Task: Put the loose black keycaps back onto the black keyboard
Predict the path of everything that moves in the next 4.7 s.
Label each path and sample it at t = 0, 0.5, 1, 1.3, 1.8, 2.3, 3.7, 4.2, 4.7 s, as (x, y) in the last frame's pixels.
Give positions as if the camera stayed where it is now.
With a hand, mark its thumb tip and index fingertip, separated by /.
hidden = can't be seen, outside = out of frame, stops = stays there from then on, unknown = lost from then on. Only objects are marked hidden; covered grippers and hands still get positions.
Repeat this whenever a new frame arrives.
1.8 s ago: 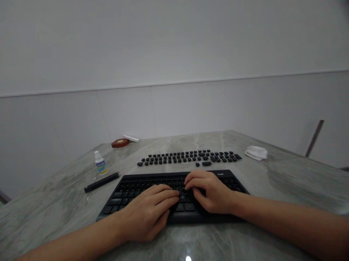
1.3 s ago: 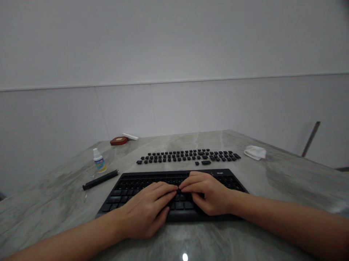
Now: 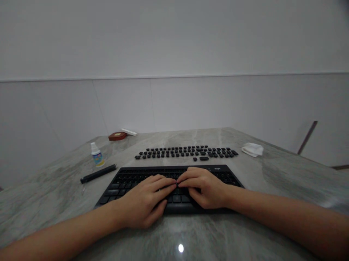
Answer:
small black keycap: (195, 159) (195, 159) (195, 159) (195, 159) (195, 159) (195, 159) (195, 160) (195, 160) (182, 185)
right hand: (192, 190)/(178, 191) (193, 189)/(177, 190) (192, 190)/(177, 191) (192, 189)/(177, 190) (191, 190)/(177, 192) (188, 190)/(184, 195) (198, 159)/(196, 161) (197, 160)/(196, 161) (187, 186)/(184, 188)

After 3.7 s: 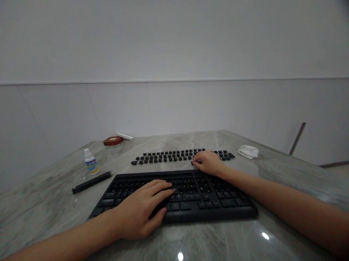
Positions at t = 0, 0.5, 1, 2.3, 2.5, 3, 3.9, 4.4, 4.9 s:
small black keycap: (193, 163) (193, 163) (181, 190) (183, 191) (183, 191) (183, 191) (183, 192) (182, 191) hidden
left hand: (162, 210)/(177, 194) (162, 210)/(178, 194) (161, 210)/(178, 193) (164, 221)/(183, 198) (164, 220)/(183, 198) (164, 221)/(184, 199) (164, 221)/(183, 199) (164, 221)/(183, 199) (167, 220)/(185, 198)
right hand: (195, 162)/(194, 164) (195, 163)/(194, 163) (185, 191)/(183, 192) (190, 191)/(182, 194) (189, 191)/(182, 193) (189, 190)/(181, 193) (187, 192)/(184, 198) (184, 190)/(187, 199) (185, 197)/(188, 200)

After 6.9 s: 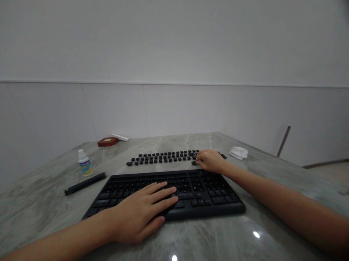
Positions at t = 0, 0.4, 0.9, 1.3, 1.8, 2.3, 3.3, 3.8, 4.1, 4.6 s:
wide black keycap: (195, 163) (196, 163) (184, 184) (184, 188) stops
left hand: (159, 219)/(179, 201) (160, 221)/(179, 200) (174, 200)/(178, 189) (178, 192)/(183, 189) (177, 189)/(184, 189) (177, 189)/(184, 190) (172, 189)/(184, 191) stops
right hand: (198, 161)/(197, 163) (198, 163)/(196, 165) (189, 186)/(186, 186) (190, 189)/(185, 191) (187, 188)/(185, 190) (189, 190)/(185, 191) (191, 190)/(185, 191) (192, 191)/(188, 193) (192, 191)/(187, 192) (191, 190)/(185, 189)

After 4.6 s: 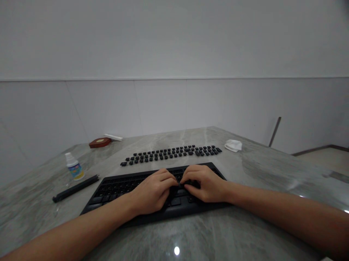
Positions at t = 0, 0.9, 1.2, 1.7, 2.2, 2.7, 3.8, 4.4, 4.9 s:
left hand: (168, 188)/(181, 189) (168, 188)/(181, 189) (167, 188)/(181, 189) (167, 188)/(181, 189) (167, 187)/(182, 189) (167, 188)/(182, 188) (167, 188)/(182, 189) (158, 178)/(168, 175) (162, 181)/(175, 182)

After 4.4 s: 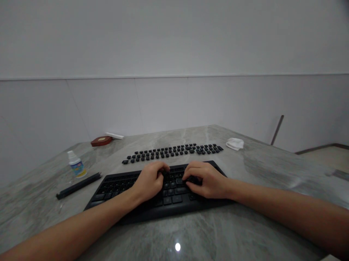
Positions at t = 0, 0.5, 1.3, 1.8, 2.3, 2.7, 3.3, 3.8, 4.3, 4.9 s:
left hand: (159, 176)/(170, 173) (163, 179)/(176, 179) (168, 186)/(183, 189) (169, 186)/(182, 191) (171, 185)/(180, 191) (172, 185)/(180, 190) (177, 192)/(188, 190) (188, 212)/(192, 188) (187, 208)/(194, 188) (186, 209)/(190, 181)
right hand: (190, 183)/(184, 182) (189, 184)/(185, 185) (190, 187)/(189, 191) (188, 187)/(190, 193) (188, 186)/(190, 193) (189, 187)/(190, 193) (210, 164)/(221, 171) (208, 165)/(212, 165) (209, 165)/(209, 161) (221, 146)/(222, 150)

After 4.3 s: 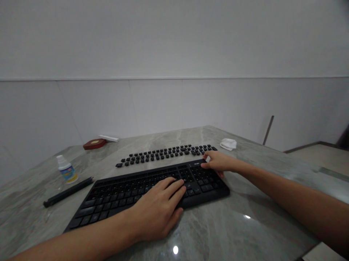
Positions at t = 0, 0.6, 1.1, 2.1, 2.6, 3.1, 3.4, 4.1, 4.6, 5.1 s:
small black keycap: hidden hidden hidden (203, 152) (203, 152) (198, 177) stops
left hand: (181, 210)/(187, 189) (180, 211)/(184, 182) (178, 212)/(185, 183) (182, 165)/(184, 168) (183, 168)/(186, 169) (187, 175)/(192, 177) (187, 176)/(193, 178) (187, 177)/(194, 179) (187, 177)/(195, 179) (186, 178)/(198, 179)
right hand: (203, 165)/(203, 162) (215, 147)/(216, 151) (200, 159)/(201, 166) (206, 153)/(202, 153) (205, 153)/(203, 156) (199, 177)/(201, 179) (199, 178)/(201, 181) (203, 178)/(202, 181) stops

